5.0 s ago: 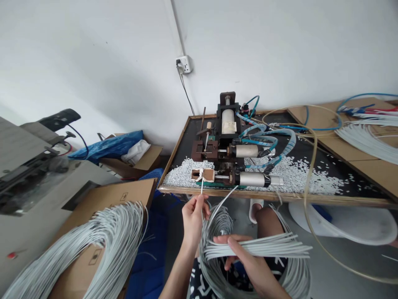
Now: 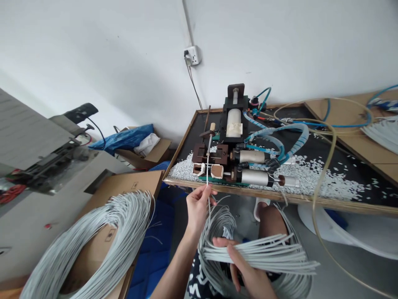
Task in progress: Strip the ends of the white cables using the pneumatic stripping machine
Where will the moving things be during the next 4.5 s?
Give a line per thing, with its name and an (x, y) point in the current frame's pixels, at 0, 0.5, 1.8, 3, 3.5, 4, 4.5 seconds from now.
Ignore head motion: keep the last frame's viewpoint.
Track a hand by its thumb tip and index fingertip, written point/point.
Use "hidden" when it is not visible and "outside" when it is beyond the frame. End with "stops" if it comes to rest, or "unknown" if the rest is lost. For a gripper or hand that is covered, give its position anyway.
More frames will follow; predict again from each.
single white cable: (208, 174) (206, 176) (204, 187) hidden hidden hidden hidden
single white cable: hidden hidden hidden (227, 194) (206, 170) (205, 172) (203, 184)
left hand: (213, 185)/(214, 189) (212, 185)/(212, 189) (206, 201)/(208, 193) (219, 207)/(224, 208) (210, 182)/(209, 183) (210, 180)/(208, 182) (206, 188)/(210, 189)

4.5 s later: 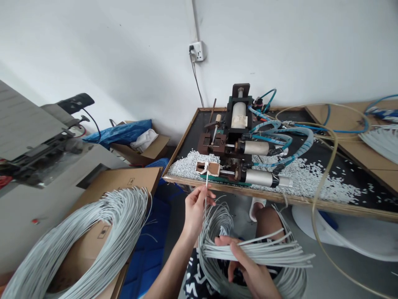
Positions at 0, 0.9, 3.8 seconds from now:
coiled bundle of white cables: (261, 253) (270, 262) hidden
single white cable: (206, 182) (262, 241) hidden
left hand: (210, 187)/(212, 187) (246, 242)/(248, 255) unknown
right hand: (232, 242)/(220, 239) (223, 251)/(218, 268) unknown

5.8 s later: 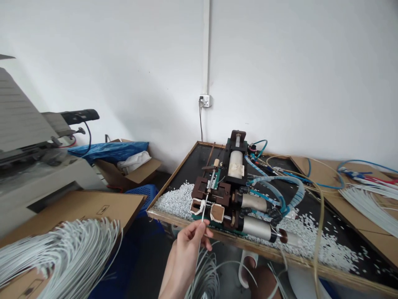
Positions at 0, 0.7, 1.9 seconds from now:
coiled bundle of white cables: (207, 279) outside outside
left hand: (207, 221)/(210, 224) (209, 221)/(212, 223) (225, 275)/(219, 250)
right hand: (226, 246)/(218, 249) outside outside

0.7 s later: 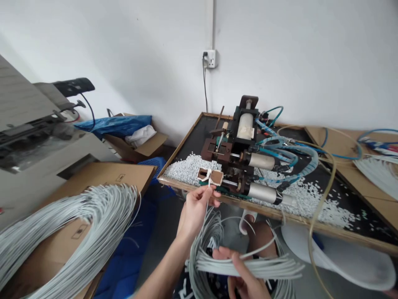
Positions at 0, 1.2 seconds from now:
coiled bundle of white cables: (258, 268) outside
left hand: (213, 186)/(216, 188) (226, 226)/(222, 209)
right hand: (235, 252)/(218, 251) (234, 288)/(213, 293)

